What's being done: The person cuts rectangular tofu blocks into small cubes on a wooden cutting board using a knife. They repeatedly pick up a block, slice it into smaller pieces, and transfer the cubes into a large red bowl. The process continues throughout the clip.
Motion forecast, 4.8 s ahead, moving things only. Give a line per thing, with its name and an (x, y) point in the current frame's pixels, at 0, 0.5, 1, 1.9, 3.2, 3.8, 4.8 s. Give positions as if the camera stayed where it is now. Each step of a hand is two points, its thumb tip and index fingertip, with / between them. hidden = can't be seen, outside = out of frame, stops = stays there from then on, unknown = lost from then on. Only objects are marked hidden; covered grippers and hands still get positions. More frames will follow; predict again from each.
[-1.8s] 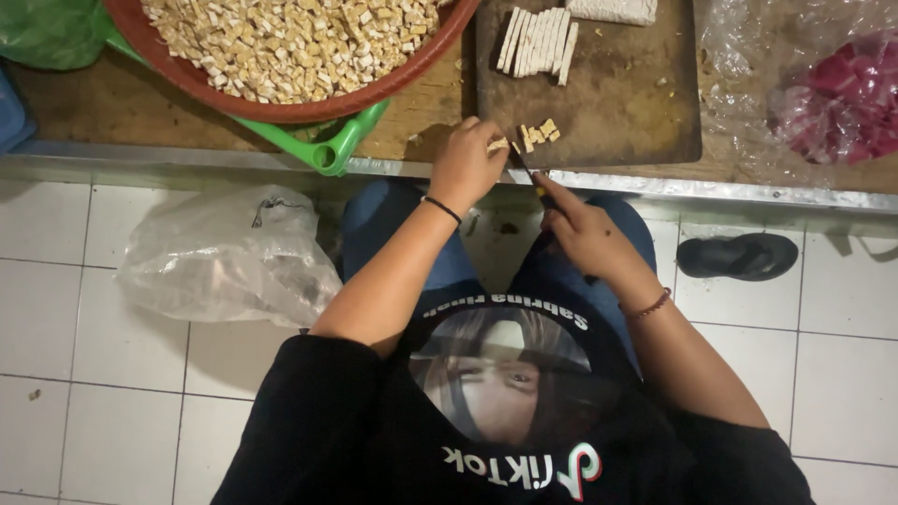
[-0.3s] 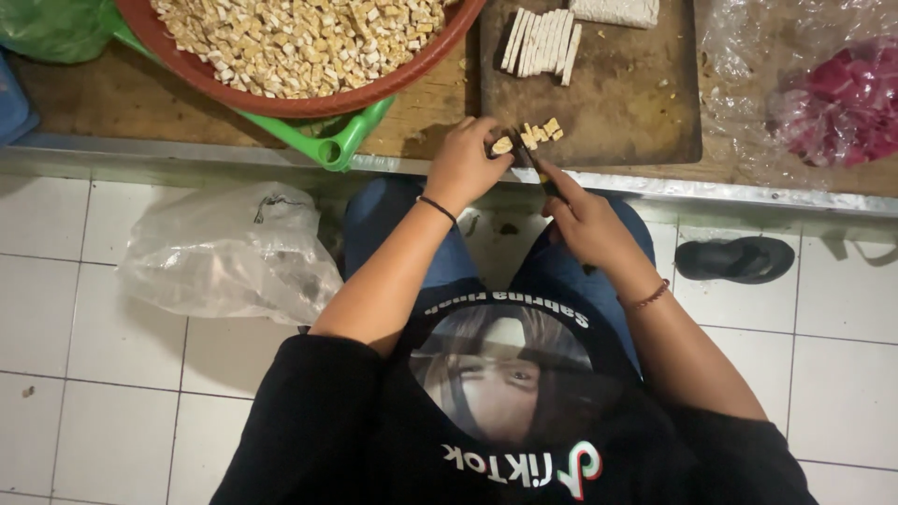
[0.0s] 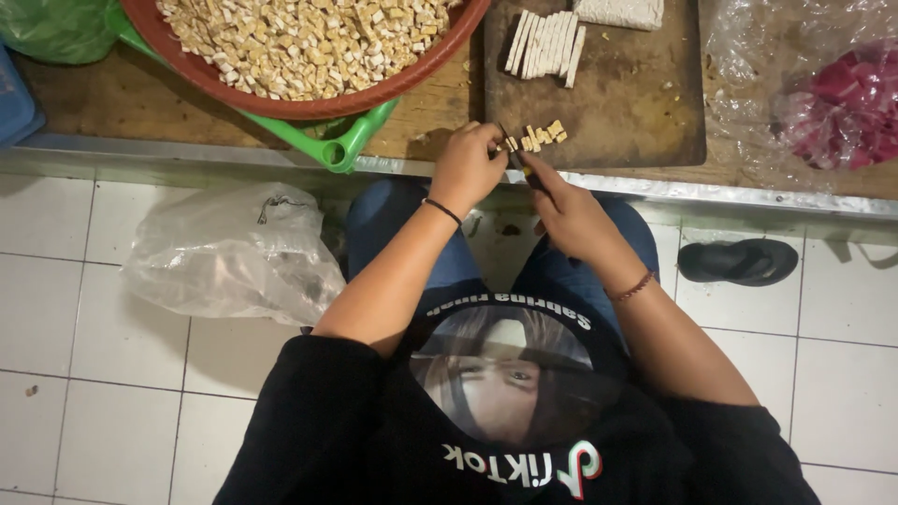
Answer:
black and yellow utility knife: (528, 171) (526, 170) (539, 174) (531, 183) (635, 69) stops
handful of tofu cubes: (542, 136) (542, 136) (542, 136) (542, 136) (569, 115) stops
left hand: (504, 151)/(501, 140) (504, 148)/(499, 140) (502, 155)/(496, 138) (500, 148)/(495, 142) (561, 118)/(561, 100) (562, 122)/(568, 100) (571, 119)/(568, 103)
right hand: (538, 195)/(524, 154) (537, 197)/(527, 158) (551, 201)/(540, 162) (545, 209)/(532, 169) (648, 97)/(644, 67) (649, 95)/(653, 74) (648, 96)/(655, 68)

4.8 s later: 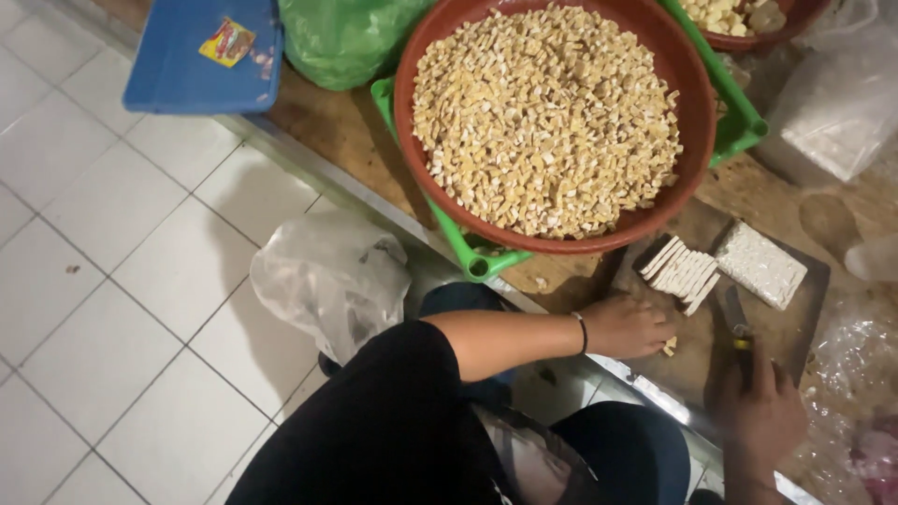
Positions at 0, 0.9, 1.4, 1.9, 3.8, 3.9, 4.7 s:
left hand: (660, 345)/(664, 330) (751, 267)/(713, 264) (585, 54)/(568, 69) unknown

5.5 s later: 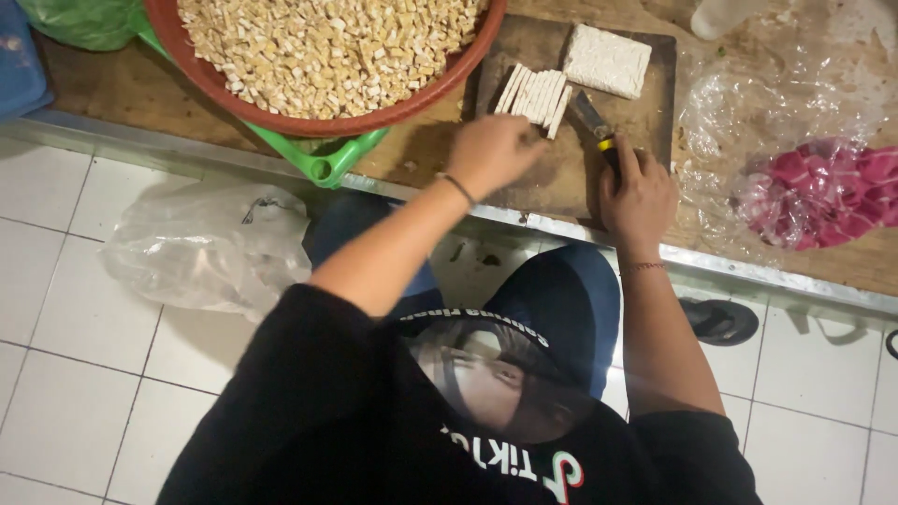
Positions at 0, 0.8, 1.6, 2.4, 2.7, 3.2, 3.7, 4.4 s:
black and yellow utility knife: (605, 140) (606, 138) (567, 187) (537, 211) (533, 201) (544, 222) (530, 190) (542, 217)
thin tofu slice: (558, 112) (556, 124) (517, 179) stops
left hand: (541, 146)/(520, 146) (548, 135)/(542, 129) (521, 185)/(523, 170) (523, 188)/(522, 179) (523, 187)/(522, 178) (523, 189)/(521, 174) stops
right hand: (608, 171)/(620, 133) (611, 167)/(622, 131) (581, 211)/(588, 170) (543, 241)/(542, 202) (543, 233)/(540, 197) (551, 256)/(550, 219) (535, 227)/(535, 189) (548, 246)/(548, 209)

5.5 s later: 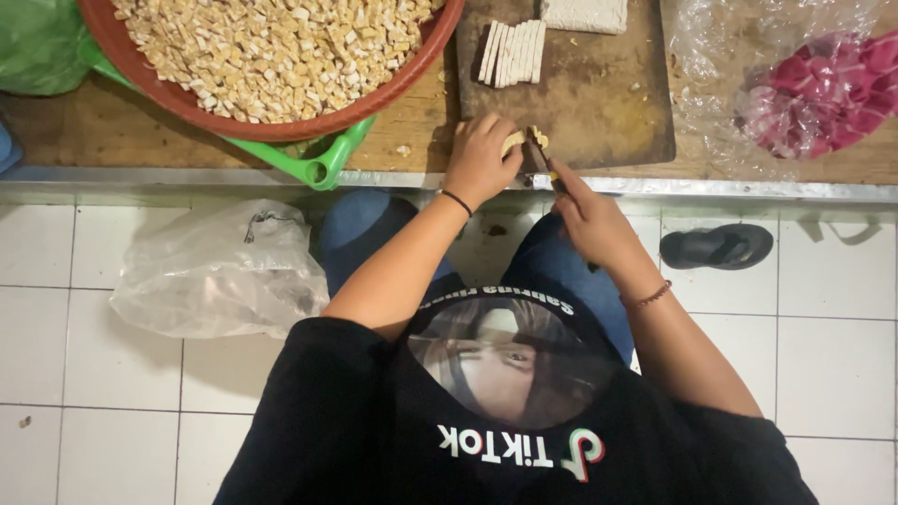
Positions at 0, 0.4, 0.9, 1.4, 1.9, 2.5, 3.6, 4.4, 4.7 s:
black and yellow utility knife: (550, 170) (530, 154) (545, 178) (527, 157) (535, 175) (535, 175) (536, 187) (519, 166) (523, 185)
left hand: (517, 146)/(513, 129) (515, 148)/(511, 134) (517, 147)/(510, 132) (513, 150)/(508, 137) (514, 147)/(507, 136) (508, 148)/(506, 137) (506, 152)/(503, 140) stops
right hand: (561, 200)/(553, 160) (539, 182)/(532, 143) (558, 206)/(550, 167) (538, 184)/(529, 145) (548, 202)/(538, 165) (545, 202)/(540, 165) (548, 211)/(542, 177) (531, 196)/(523, 157) (531, 212)/(527, 175)

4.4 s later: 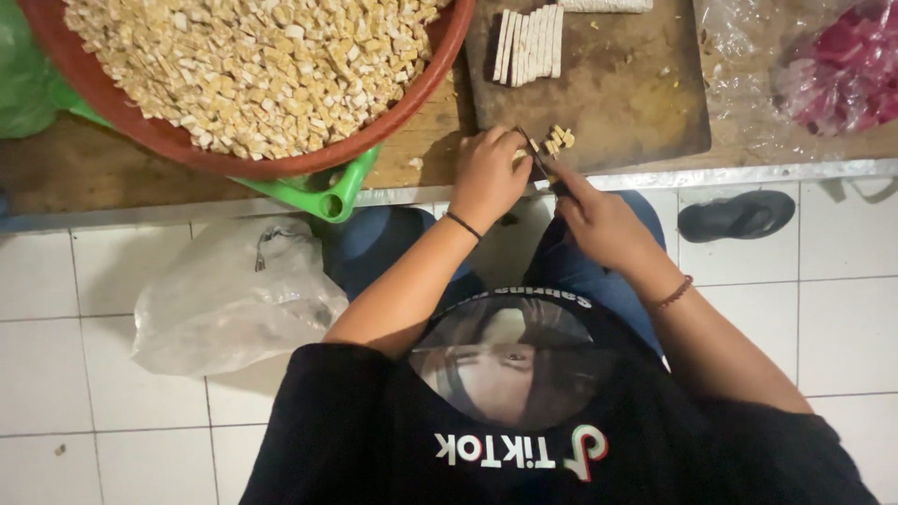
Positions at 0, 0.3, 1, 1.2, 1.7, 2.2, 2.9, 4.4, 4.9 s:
black and yellow utility knife: (547, 171) (552, 190) (572, 178) (564, 191) (553, 186) (546, 182) (559, 192) (550, 193) (545, 184)
right hand: (562, 203)/(551, 161) (563, 219)/(555, 179) (584, 208)/(580, 164) (578, 220)/(572, 178) (568, 226)/(557, 186) (562, 214)/(549, 177) (574, 223)/(563, 181) (567, 227)/(553, 186) (563, 211)/(545, 175)

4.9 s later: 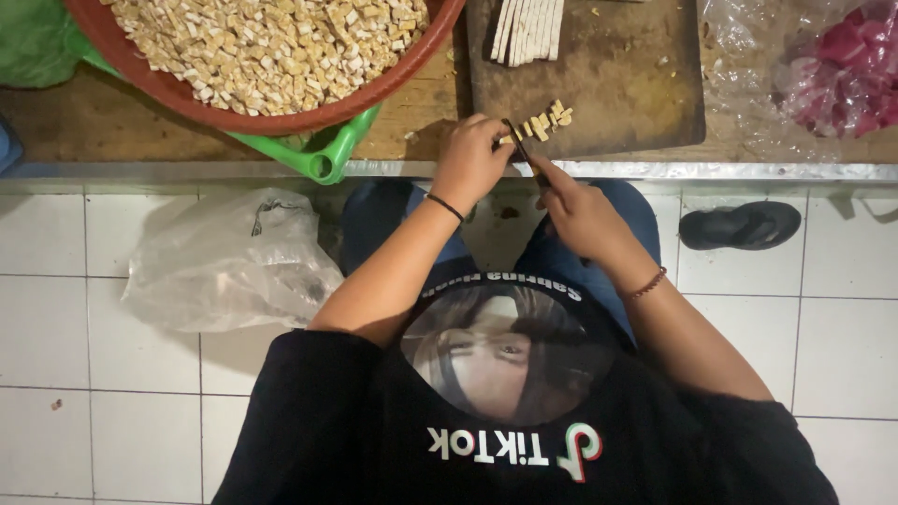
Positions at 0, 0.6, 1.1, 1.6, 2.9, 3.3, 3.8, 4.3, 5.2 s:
black and yellow utility knife: (533, 166) (548, 174) (534, 173) (533, 171) (525, 163) (545, 164) (652, 77) (658, 54) (644, 62)
handful of tofu cubes: (549, 121) (549, 121) (549, 121) (549, 121) (549, 121) (549, 121) (556, 113) (544, 82) hidden
left hand: (509, 144)/(505, 134) (510, 148)/(504, 124) (507, 146)/(500, 133) (508, 143)/(501, 133) (502, 142)/(498, 138) (510, 135)/(508, 117) (555, 131)/(556, 98) (557, 86)/(549, 75) unknown
right hand: (548, 193)/(534, 157) (561, 206)/(549, 164) (548, 207)/(536, 164) (547, 197)/(532, 161) (541, 197)/(528, 159) (563, 193)/(551, 152) (657, 109)/(662, 55) (659, 74)/(669, 25) (648, 79)/(655, 30)

